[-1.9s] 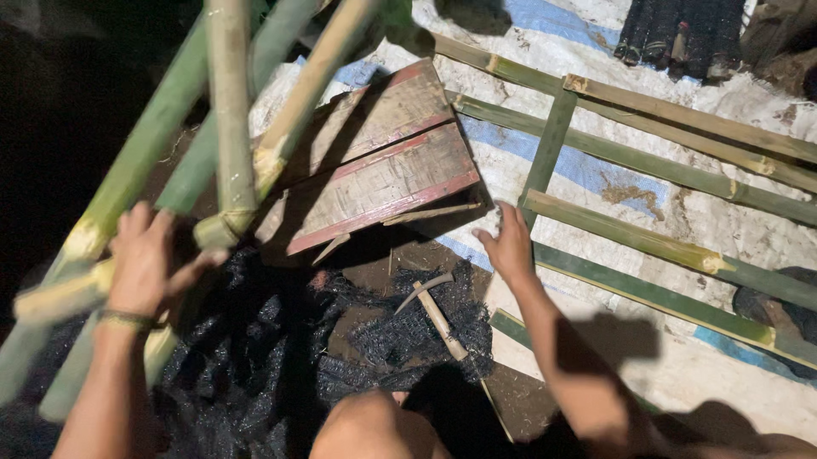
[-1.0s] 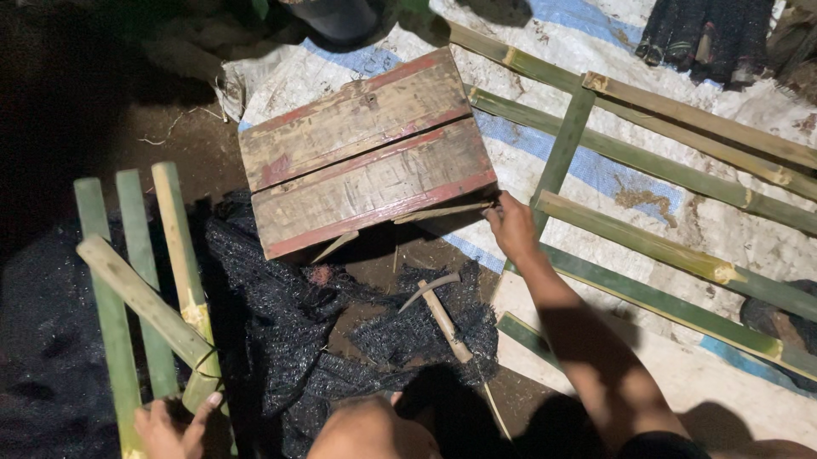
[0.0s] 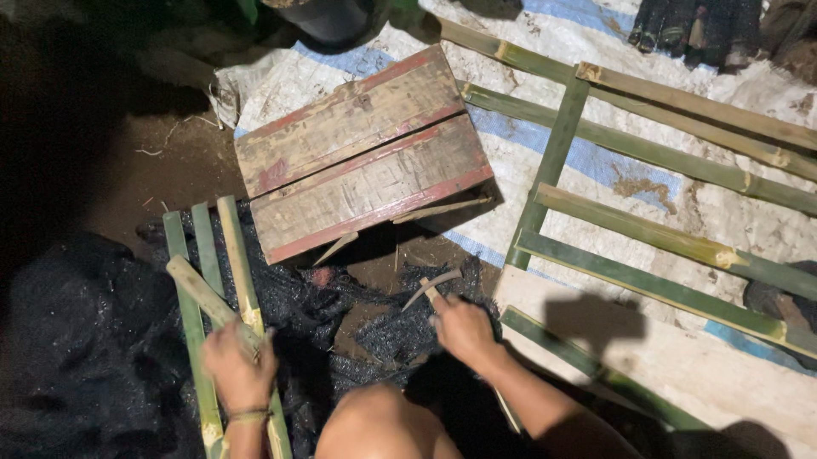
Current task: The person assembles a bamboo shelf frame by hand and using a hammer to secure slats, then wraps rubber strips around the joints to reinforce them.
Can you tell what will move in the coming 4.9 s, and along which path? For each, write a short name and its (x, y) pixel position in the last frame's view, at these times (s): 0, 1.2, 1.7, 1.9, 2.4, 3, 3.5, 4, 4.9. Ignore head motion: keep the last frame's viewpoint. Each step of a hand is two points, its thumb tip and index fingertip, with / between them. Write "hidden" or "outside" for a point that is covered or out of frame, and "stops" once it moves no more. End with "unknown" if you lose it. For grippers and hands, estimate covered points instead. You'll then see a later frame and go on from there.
bamboo slat panel with cross braces: (227, 357) (202, 331) stops
small wooden stool with red edges: (364, 156) (370, 156) (351, 171) (351, 173) (350, 175) (351, 173) (348, 138) (298, 108) (298, 127)
hammer with wooden handle: (439, 303) (481, 279) (539, 167) (517, 121) (465, 118) (538, 165) (607, 187) (607, 207) (557, 194)
left hand: (268, 337)/(238, 314) (316, 172)/(337, 129) (433, 139)/(392, 72) (432, 137)/(389, 76) (429, 138)/(388, 74) (389, 162)/(371, 81) (341, 123)/(333, 112) (289, 140)/(236, 87) (238, 208)/(208, 209)
right hand: (437, 321)/(442, 306) (476, 286)/(471, 277) (536, 211)/(536, 185) (532, 167)/(541, 131) (488, 162)/(487, 114) (539, 202)/(556, 171) (574, 208)/(582, 213) (576, 225)/(581, 228) (542, 215)/(545, 221)

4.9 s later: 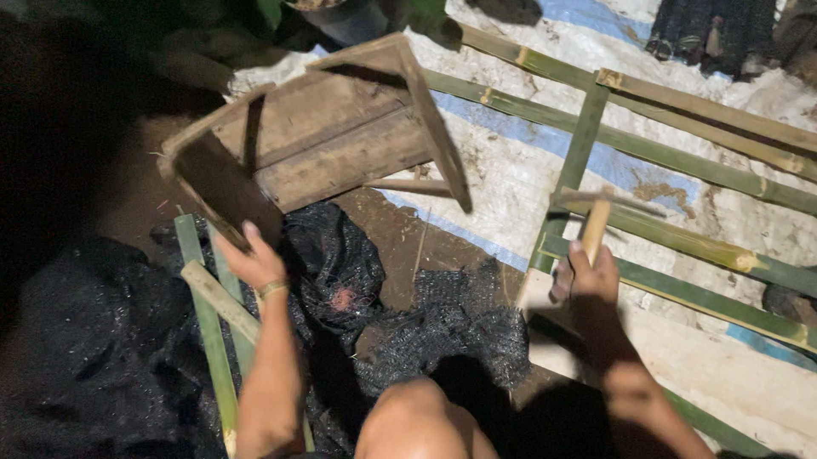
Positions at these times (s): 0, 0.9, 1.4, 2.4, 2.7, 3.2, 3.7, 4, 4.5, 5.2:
bamboo slat panel with cross braces: (243, 351) (243, 351) (243, 351) (219, 352) (211, 360) (68, 353) (317, 253) (526, 199) (551, 210) (546, 214)
small wooden stool with red edges: (313, 140) (344, 233) (412, 179) (442, 208) stops
hammer with wooden handle: (595, 229) (531, 208) (577, 197) (580, 220) (583, 224) (543, 230) (556, 272) stops
left hand: (252, 225)/(221, 226) (231, 282)/(211, 269) (338, 268)/(315, 253) (221, 351)/(186, 368) (207, 356)/(166, 366) (65, 376)/outside (318, 140)/(293, 92) (511, 148)/(515, 91) (536, 163)/(530, 111) (551, 162)/(540, 118)
right hand: (571, 243)/(572, 249) (485, 253)/(504, 227) (535, 214)/(547, 206) (545, 233)/(559, 234) (546, 237)/(560, 238) (537, 244)/(546, 256) (664, 178)/(678, 154) (729, 161)/(670, 146) (732, 181)/(668, 179) (787, 181)/(716, 165)

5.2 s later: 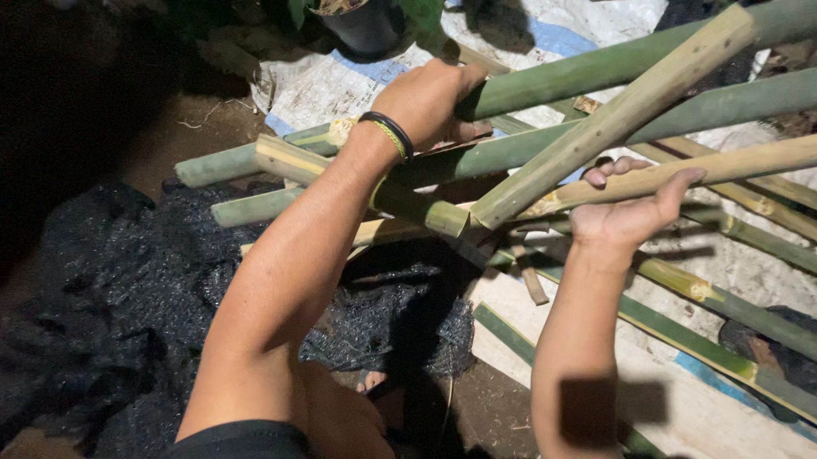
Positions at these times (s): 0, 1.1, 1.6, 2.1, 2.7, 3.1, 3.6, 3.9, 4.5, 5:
bamboo slat panel with cross braces: (460, 163) (396, 166) (411, 157) stops
left hand: (485, 133)/(477, 93) (400, 144)/(392, 113) (632, 321)/(664, 320) (760, 412)/(738, 399) (763, 409)/(742, 400) (759, 408)/(744, 399) (764, 410)/(747, 401) (758, 410)/(744, 400) (763, 410)/(748, 400) (801, 396)/(804, 390)
right hand: (706, 174)/(651, 161) outside (803, 451)/(791, 439) (801, 432)/(785, 413) (792, 430)/(772, 411) (776, 424)/(775, 424) (786, 427)/(766, 407) (784, 420)/(774, 415) (787, 421)/(777, 412) (796, 407)/(789, 400)

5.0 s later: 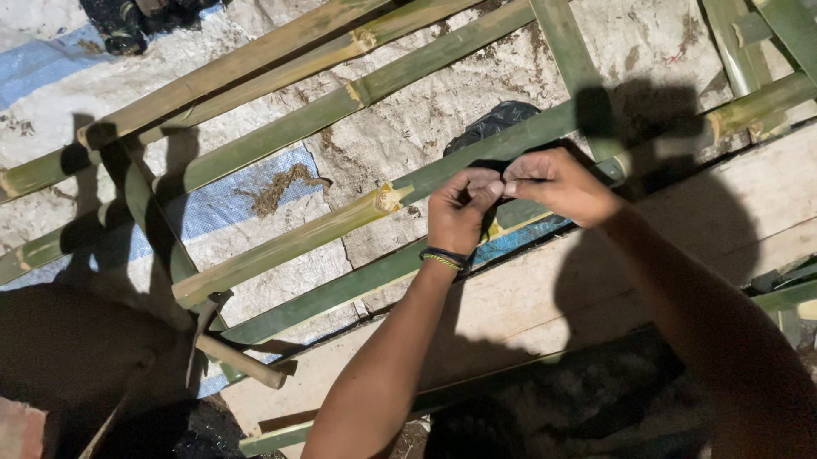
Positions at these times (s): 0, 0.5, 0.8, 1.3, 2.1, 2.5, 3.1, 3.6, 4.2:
hammer with wooden handle: (227, 354) (227, 354) (227, 354) (227, 354) (220, 329) (213, 359) outside outside outside
small metal nail: (503, 186) (362, 272) (230, 352) hidden hidden outside outside outside outside
left hand: (500, 190)/(499, 180) (433, 194)/(433, 183) (229, 327)/(233, 314) outside outside outside outside outside outside
right hand: (510, 193)/(505, 187) (513, 175)/(514, 165) (486, 216)/(478, 203) (344, 401)/(334, 386) (254, 333)/(256, 310) (240, 378)/(249, 367) outside outside outside

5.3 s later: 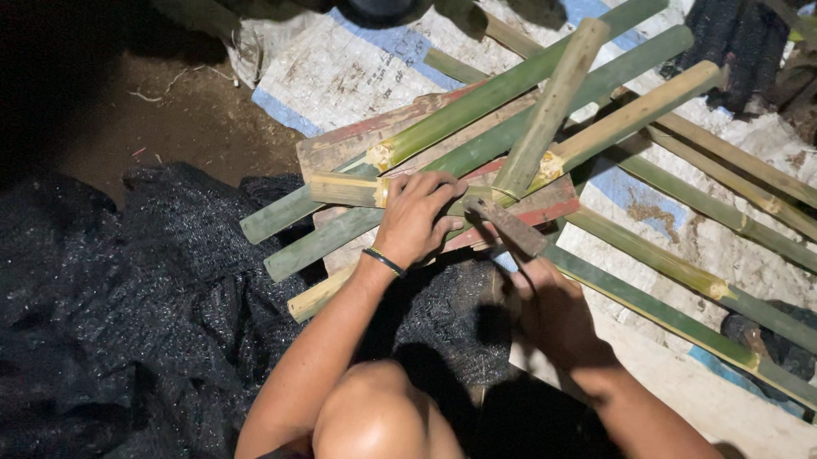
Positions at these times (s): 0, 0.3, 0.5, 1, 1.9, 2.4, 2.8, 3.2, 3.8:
bamboo slat panel with cross braces: (466, 156) (466, 156) (466, 156) (466, 156) (466, 156) (466, 156) (466, 156) (483, 182) (394, 185)
hammer with wooden handle: (508, 237) (499, 250) (518, 251) (570, 272) (530, 267) (501, 245) (509, 270) (589, 255) (629, 284)
left hand: (458, 227)/(462, 189) (457, 231)/(462, 188) (457, 231)/(460, 189) (456, 229)/(459, 186) (454, 234)/(460, 188) (455, 235)/(460, 187) (452, 235)/(459, 187) (466, 249)/(469, 181) (380, 144)/(387, 119)
right hand: (520, 282)/(518, 266) (520, 285)/(518, 281) (521, 292)/(523, 280) (537, 295)/(539, 283) (515, 275)/(512, 255) (511, 282)/(506, 255) (504, 294)/(504, 274) (561, 289)/(577, 261) (597, 305)/(614, 287)

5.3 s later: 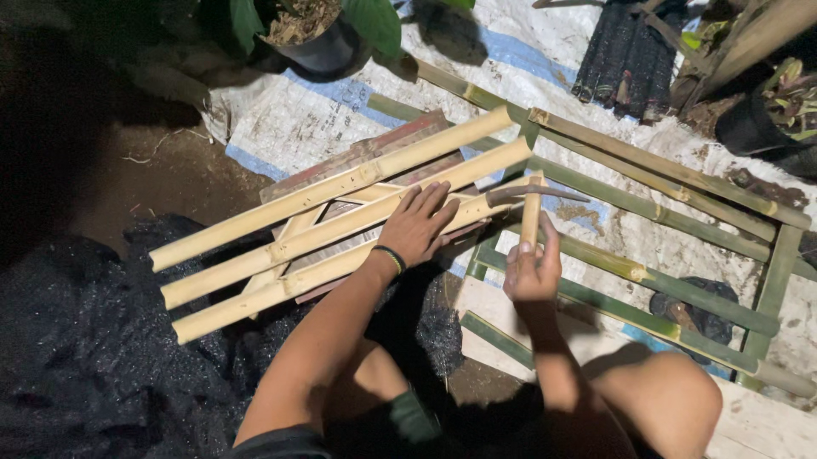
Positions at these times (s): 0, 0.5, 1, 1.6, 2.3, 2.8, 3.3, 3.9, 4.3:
hammer with wooden handle: (531, 214) (518, 237) (513, 261) (491, 243) (526, 265) (500, 226) (518, 209) (511, 218) (509, 239)
right hand: (525, 245)/(538, 214) (520, 262)/(528, 238) (506, 282)/(515, 271) (525, 257)/(525, 253) (504, 276)/(506, 275) (509, 257)/(514, 246) (517, 249)/(521, 235) (513, 246)/(510, 247) (514, 262)/(511, 264)

